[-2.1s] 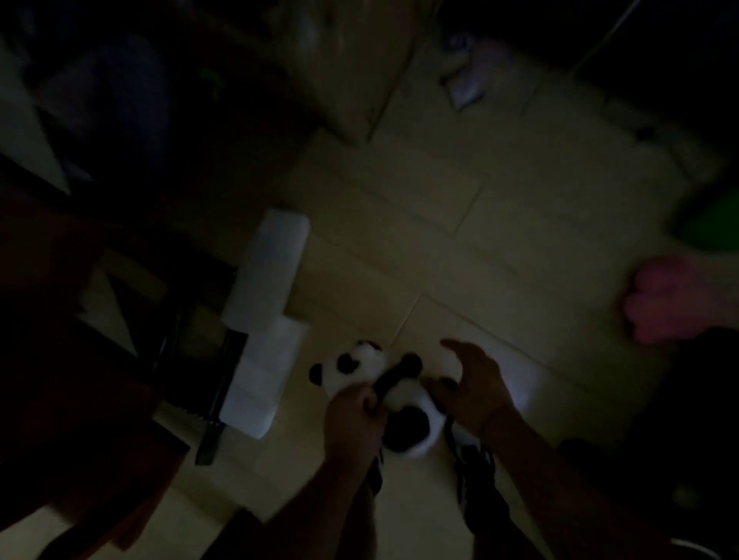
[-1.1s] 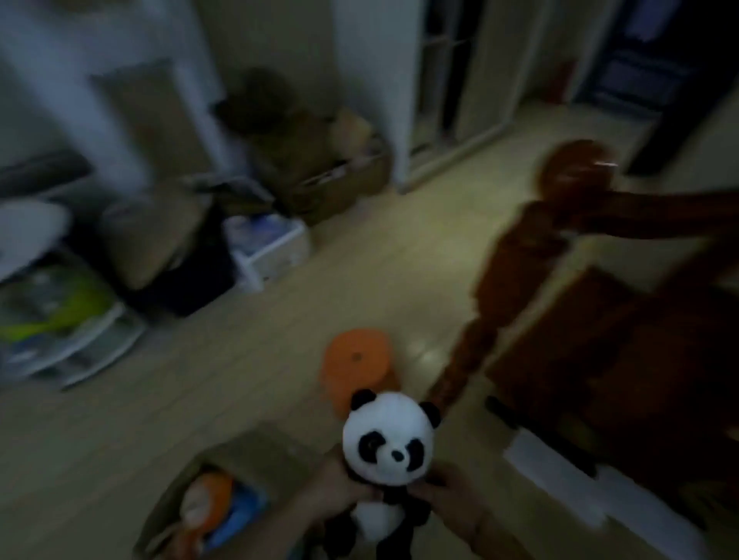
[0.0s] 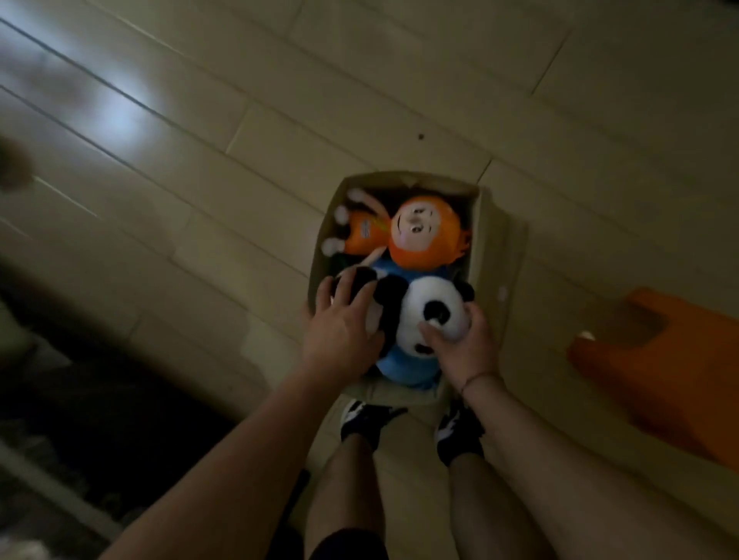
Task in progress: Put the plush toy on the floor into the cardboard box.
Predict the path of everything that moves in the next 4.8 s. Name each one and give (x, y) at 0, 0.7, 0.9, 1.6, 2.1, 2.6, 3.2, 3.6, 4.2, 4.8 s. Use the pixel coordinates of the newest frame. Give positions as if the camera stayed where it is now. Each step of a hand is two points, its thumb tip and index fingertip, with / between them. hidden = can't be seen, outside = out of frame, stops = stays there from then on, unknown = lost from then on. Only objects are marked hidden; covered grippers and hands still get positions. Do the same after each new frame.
panda plush: (404, 312) (397, 284) (398, 283) (390, 275) stops
left hand: (384, 333)/(372, 280) (399, 310)/(390, 259) (398, 315)/(390, 259) outside unknown
right hand: (416, 321)/(450, 305) (403, 307)/(406, 270) (405, 307)/(406, 270) (103, 370)/(140, 178) unknown

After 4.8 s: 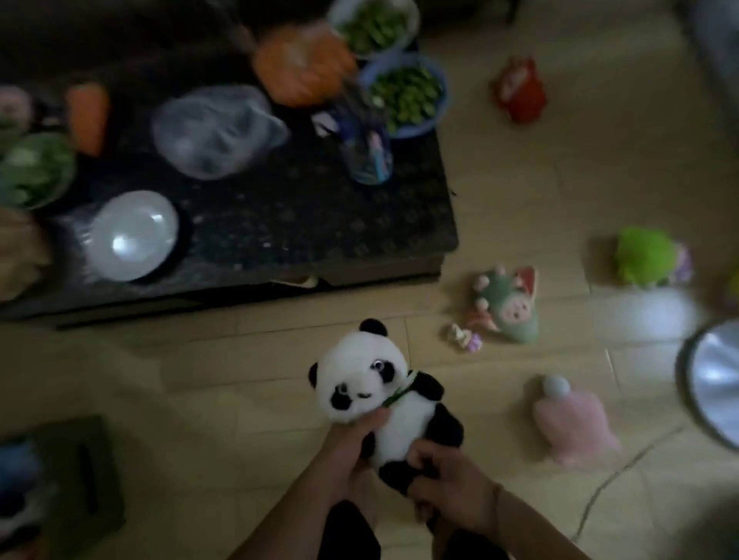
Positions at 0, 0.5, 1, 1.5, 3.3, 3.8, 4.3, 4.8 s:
panda plush with green collar: (386, 406) outside outside outside outside outside hidden hidden
left hand: (385, 412)/(388, 418) outside outside outside outside outside outside outside
right hand: (402, 493)/(425, 485) outside outside outside outside outside outside outside

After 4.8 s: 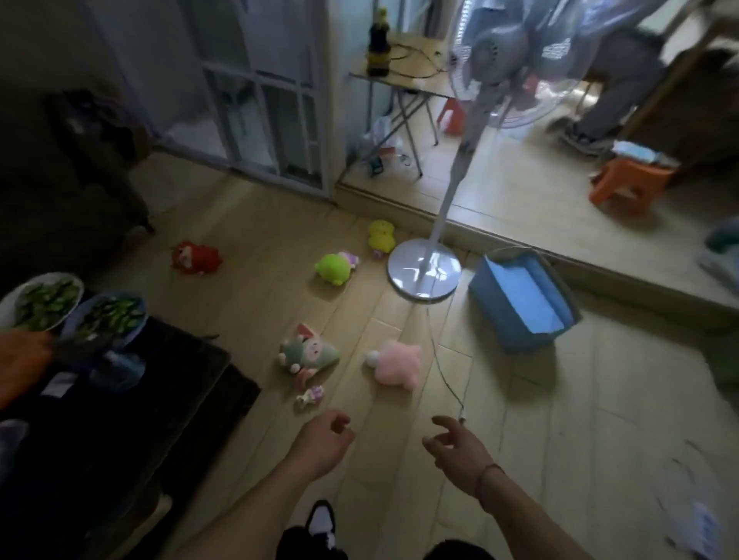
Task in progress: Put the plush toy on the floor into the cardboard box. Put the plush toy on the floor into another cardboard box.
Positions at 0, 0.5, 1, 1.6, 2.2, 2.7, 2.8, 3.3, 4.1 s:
blue fabric storage box: (523, 299) (523, 299) (523, 299) (530, 361) (542, 359) (541, 387) (545, 382) (549, 363) (551, 364)
left hand: (354, 427)/(351, 419) (524, 315)/(519, 314) (534, 336)/(533, 335) (514, 366)/(509, 374) (493, 357)/(495, 340) (488, 340)/(499, 330) (491, 338)/(498, 328) (491, 342)/(502, 332) (454, 351)/(444, 348)
right hand: (420, 440)/(428, 422) (574, 347)/(575, 347) (553, 328)/(559, 316) (517, 390)/(513, 397) (522, 362)/(518, 374) (516, 378)/(515, 385) (523, 379)/(521, 384) unknown

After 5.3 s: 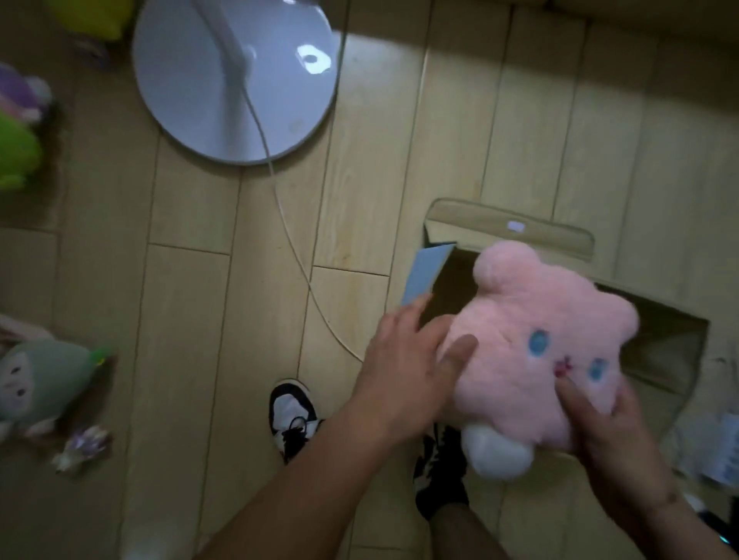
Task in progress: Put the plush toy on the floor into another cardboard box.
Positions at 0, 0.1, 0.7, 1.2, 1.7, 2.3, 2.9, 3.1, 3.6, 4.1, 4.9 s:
pink square bear plush: (538, 352) (527, 354) (457, 314) stops
green hooded bunny plush: (37, 381) (37, 381) (37, 381) (37, 381) (37, 381) outside (157, 541) (479, 483) (528, 344) (535, 345) hidden
left hand: (482, 344)/(469, 320) (459, 340)/(446, 315) (422, 379)/(428, 351) outside outside outside outside/(164, 481) (439, 439)/(430, 380) (463, 400)/(446, 342) (444, 414)/(443, 386) (20, 542)/(14, 510)
right hand: (561, 386)/(558, 349) (540, 365)/(547, 346) (489, 370)/(515, 345) outside/(127, 460) outside outside outside/(268, 399) (495, 505)/(514, 417) (533, 341)/(549, 329) (495, 390)/(489, 359) (96, 511)/(96, 462)

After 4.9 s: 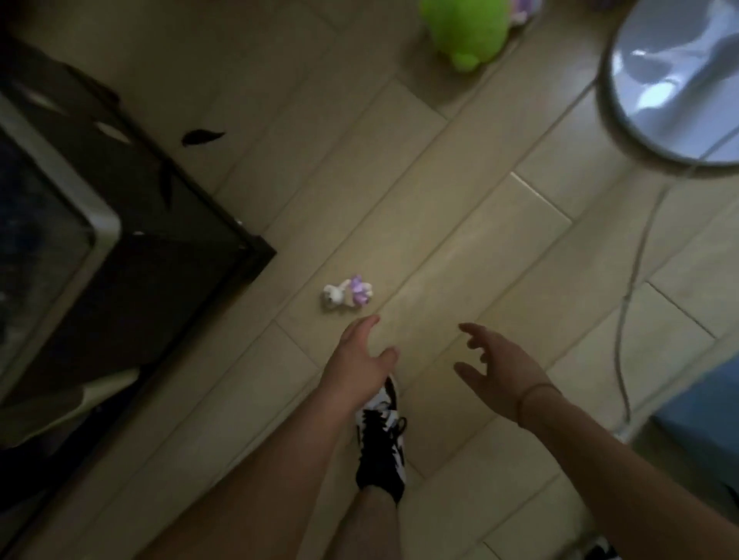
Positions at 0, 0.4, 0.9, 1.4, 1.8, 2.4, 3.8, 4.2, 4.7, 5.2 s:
blue fabric storage box: (701, 427) (701, 427) (701, 427) (701, 427) (662, 427) (713, 477) hidden (729, 467) stops
small white bear in purple skirt: (348, 293) (348, 293) (424, 350) outside outside outside hidden hidden hidden hidden
lime-green-haired plush doll: (473, 25) (473, 25) (473, 25) (473, 25) (473, 25) (473, 25) (473, 25) (479, 4) outside hidden
left hand: (397, 344)/(380, 315) (312, 338)/(308, 326) (421, 305)/(425, 316) outside outside outside outside (403, 41)/(390, 46) outside unknown
right hand: (455, 363)/(458, 324) (351, 316)/(335, 300) (420, 389)/(427, 369) outside outside outside outside (439, 51)/outside unknown

